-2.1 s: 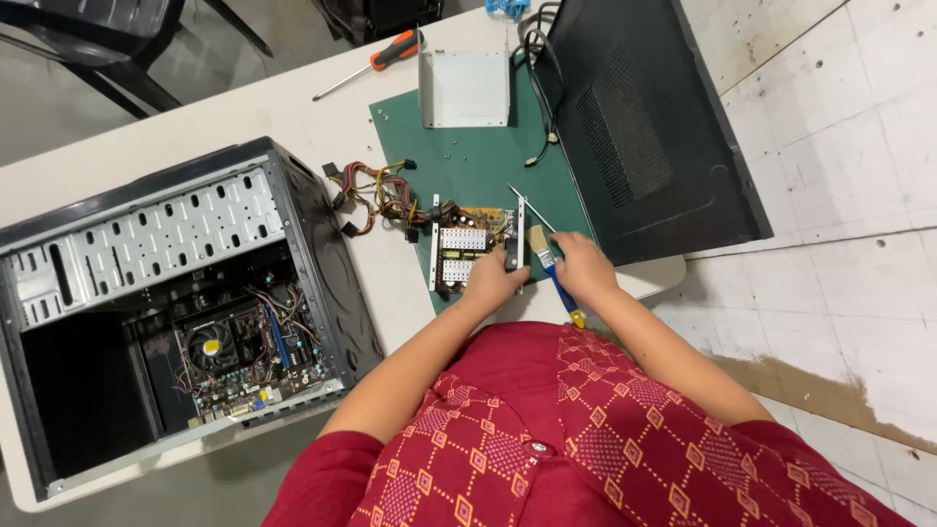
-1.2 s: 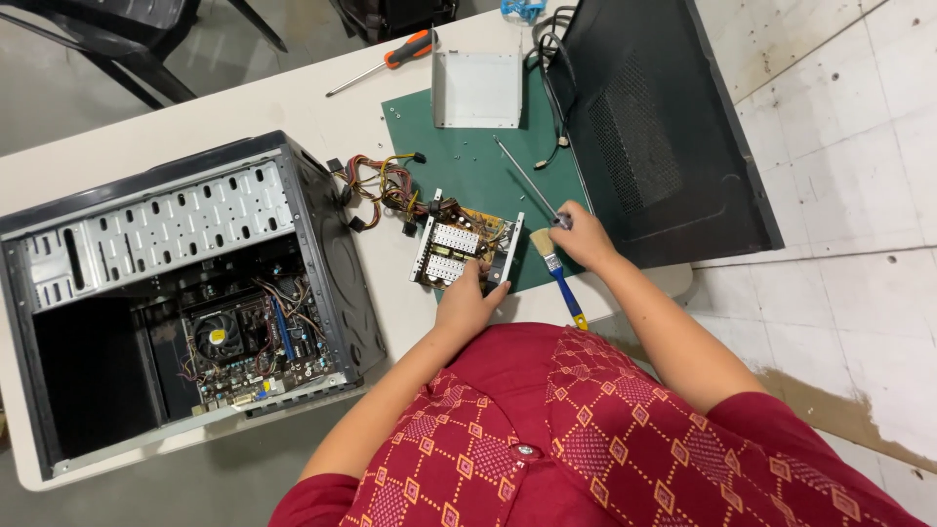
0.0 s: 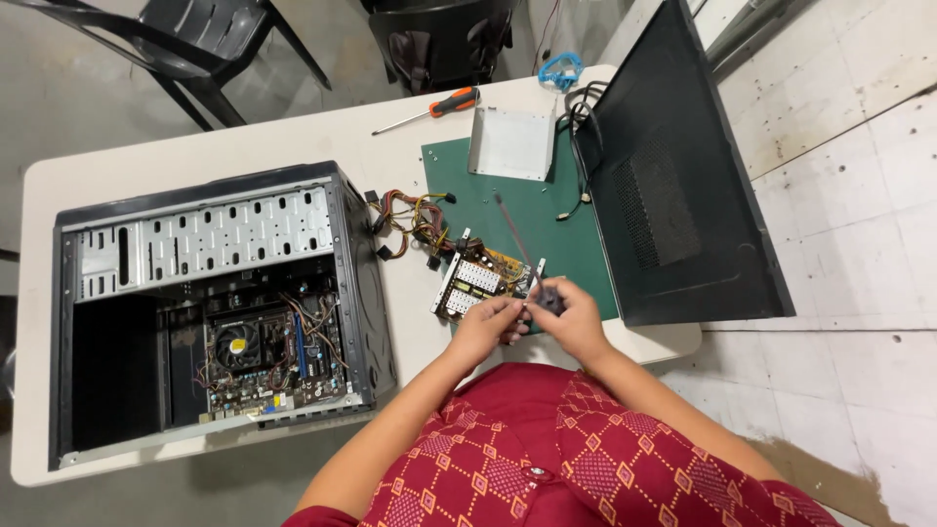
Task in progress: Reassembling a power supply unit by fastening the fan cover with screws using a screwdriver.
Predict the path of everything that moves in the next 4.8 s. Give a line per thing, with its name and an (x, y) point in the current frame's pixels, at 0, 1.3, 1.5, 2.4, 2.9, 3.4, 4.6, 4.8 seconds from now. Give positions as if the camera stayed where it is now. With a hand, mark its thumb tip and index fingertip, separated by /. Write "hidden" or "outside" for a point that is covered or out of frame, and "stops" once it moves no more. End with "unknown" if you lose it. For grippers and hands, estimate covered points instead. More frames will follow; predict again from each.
long screwdriver with clear and black handle: (527, 259) (543, 306) (545, 306) (547, 307) (549, 316) (558, 292) (667, 309) (654, 297)
left hand: (521, 304)/(529, 306) (454, 250)/(466, 257) (455, 250)/(467, 258) (463, 254)/(470, 265) (472, 259)/(490, 265) (470, 250)/(490, 257) (484, 300)/(495, 284) (467, 296)/(476, 273)
right hand: (527, 308)/(532, 290) (572, 338)/(565, 311) (573, 337)/(567, 311) (579, 339)/(575, 310) (567, 350)/(563, 321) (611, 327)/(610, 290) (751, 303)/(752, 296) (722, 294)/(726, 286)

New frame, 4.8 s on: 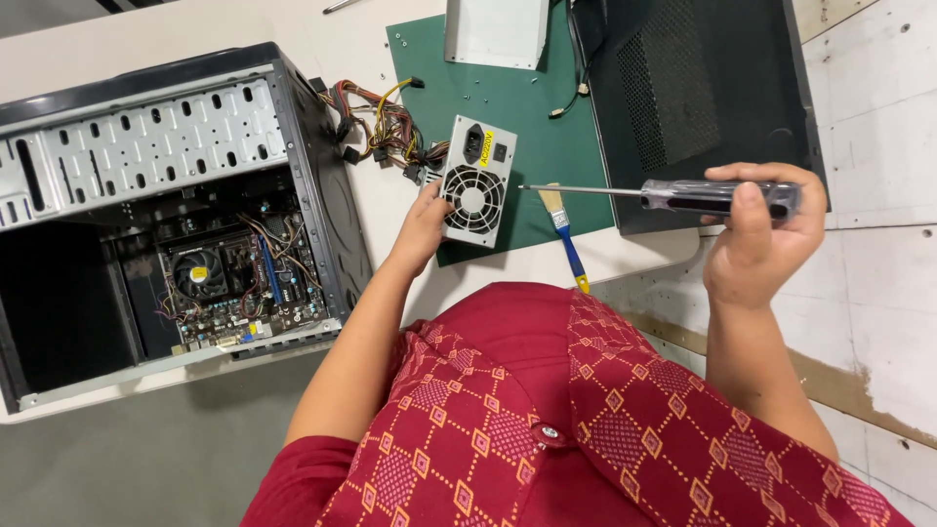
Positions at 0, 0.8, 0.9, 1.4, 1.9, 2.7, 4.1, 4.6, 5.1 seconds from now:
long screwdriver with clear and black handle: (663, 195) (638, 191) (636, 190) (631, 188) (629, 189) (625, 190) (613, 169) (596, 171) (597, 151)
left hand: (446, 207)/(456, 180) (454, 193)/(452, 178) (454, 194)/(450, 176) (456, 194)/(453, 183) (455, 194)/(456, 183) (455, 192)/(458, 181) (461, 193)/(460, 183) stops
right hand: (747, 186)/(750, 177) (711, 183)/(717, 174) (709, 183)/(713, 174) (702, 180)/(706, 171) (700, 182)/(707, 173) (694, 184)/(701, 175) (641, 173)/(669, 145) (664, 186)/(642, 148) (624, 138)/(664, 79)

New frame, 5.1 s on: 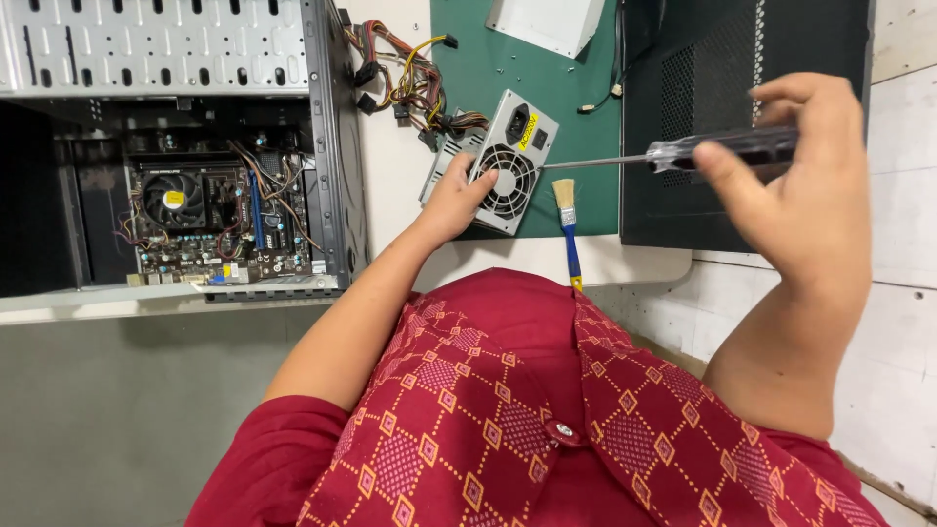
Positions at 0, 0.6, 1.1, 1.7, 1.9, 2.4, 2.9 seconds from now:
long screwdriver with clear and black handle: (669, 155) (671, 148) (669, 149) (668, 159) (667, 153) (657, 147) (649, 151)
left hand: (494, 171)/(489, 162) (497, 172)/(490, 166) (496, 171)/(493, 160) (515, 185)/(487, 161) (504, 178)/(483, 161) (497, 180)/(483, 159) (498, 183)/(482, 154)
right hand: (705, 148)/(761, 95) (705, 153)/(754, 115) (704, 155)/(772, 116) (711, 169)/(747, 104) (709, 144)/(772, 115) (689, 156)/(753, 123) (684, 166)/(717, 148)

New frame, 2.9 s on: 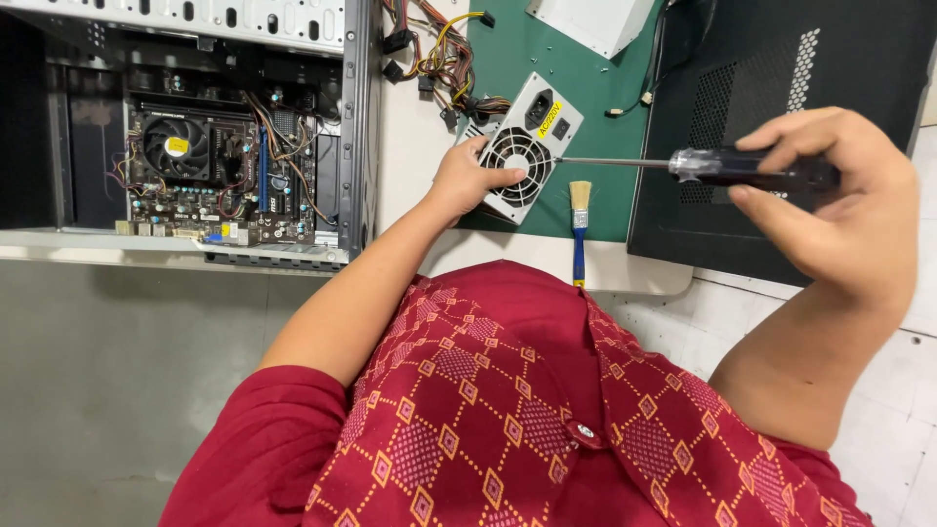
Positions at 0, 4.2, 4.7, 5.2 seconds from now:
long screwdriver with clear and black handle: (700, 165) hidden hidden (696, 113)
left hand: (524, 176)/(509, 143) (522, 171)/(506, 163) (520, 171)/(506, 141) (515, 170)/(506, 133)

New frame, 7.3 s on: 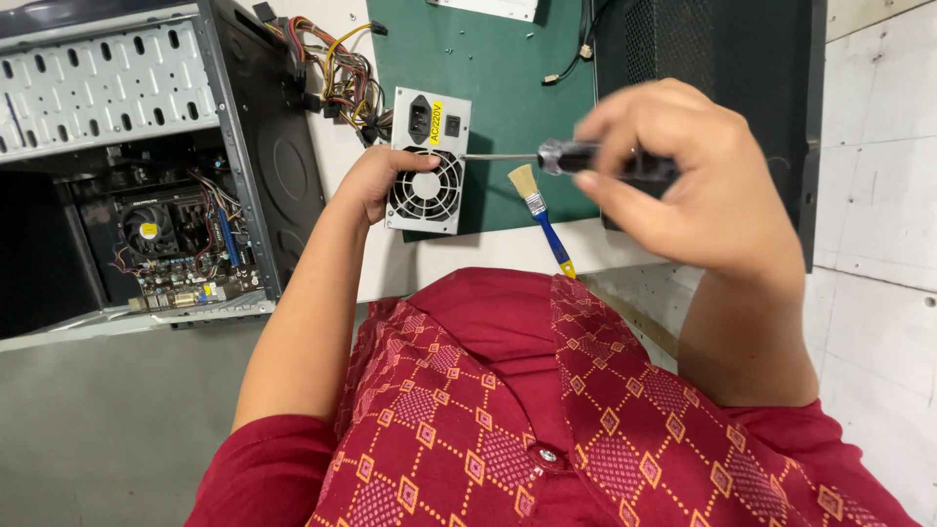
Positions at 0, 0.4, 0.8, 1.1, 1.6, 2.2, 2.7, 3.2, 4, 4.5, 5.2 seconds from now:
grey power supply unit with fan grille and wires: (426, 161) (435, 163) (425, 160) (425, 162) (425, 162) (436, 163) (443, 165) (445, 165) (414, 163) stops
long screwdriver with clear and black handle: (570, 158) (562, 161) (550, 167) (515, 169) (521, 149) (536, 152) (543, 151) (508, 178) (524, 140) (578, 116) (521, 171)
left hand: (437, 164)/(441, 159) (444, 166)/(449, 154) (435, 164)/(443, 157) (435, 167)/(441, 161) (437, 169)/(438, 165) (448, 171)/(444, 165) (459, 173)/(439, 170) (463, 174)/(442, 172) (423, 166)/(422, 161) (414, 159)/(417, 148) (402, 165)/(408, 165)
right hand: (578, 177)/(607, 185) (608, 178)/(619, 172) (570, 182)/(599, 136) (598, 172)/(574, 203) (541, 128)/(568, 120) (554, 129)/(575, 82) (574, 116)/(602, 117) (542, 202)/(527, 194) (537, 110)/(591, 70) (674, 28)/(704, 18) (595, 114)/(622, 110)

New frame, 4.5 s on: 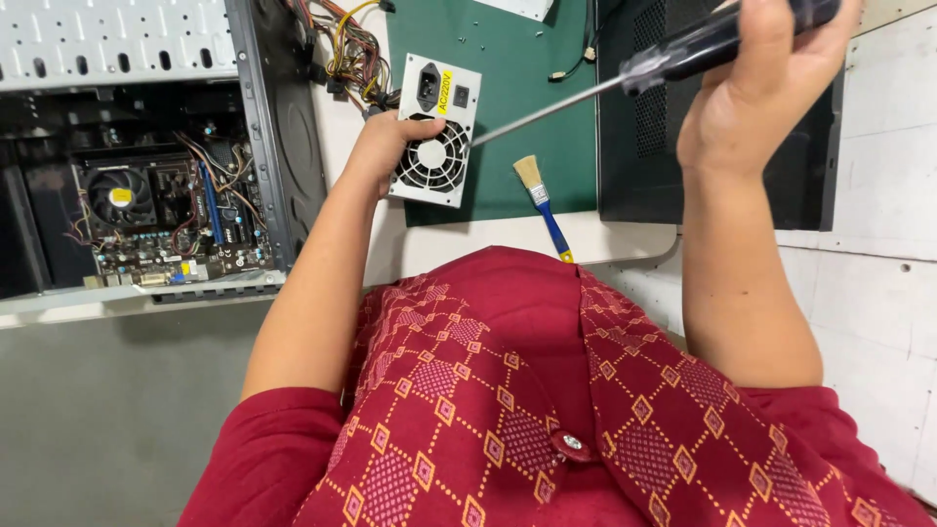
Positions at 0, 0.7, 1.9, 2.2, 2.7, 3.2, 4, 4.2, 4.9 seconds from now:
long screwdriver with clear and black handle: (654, 67) (600, 115) (618, 140) (602, 135) (558, 154) (566, 155) (555, 162) (552, 170) (533, 192)
left hand: (443, 128)/(442, 120) (428, 136)/(429, 138) (422, 139)/(421, 126) (422, 139)/(422, 121) (427, 138)/(430, 124) (432, 140)/(430, 130) (432, 140)/(430, 131) (432, 140)/(432, 131) (427, 139)/(425, 122)
right hand: outside (691, 54)/(707, 56) (710, 88)/(728, 89) (697, 93)/(718, 93) (634, 115)/(659, 108) (643, 120)/(667, 113) (629, 136)/(655, 124) (622, 153)/(652, 137) (573, 197)/(622, 171)

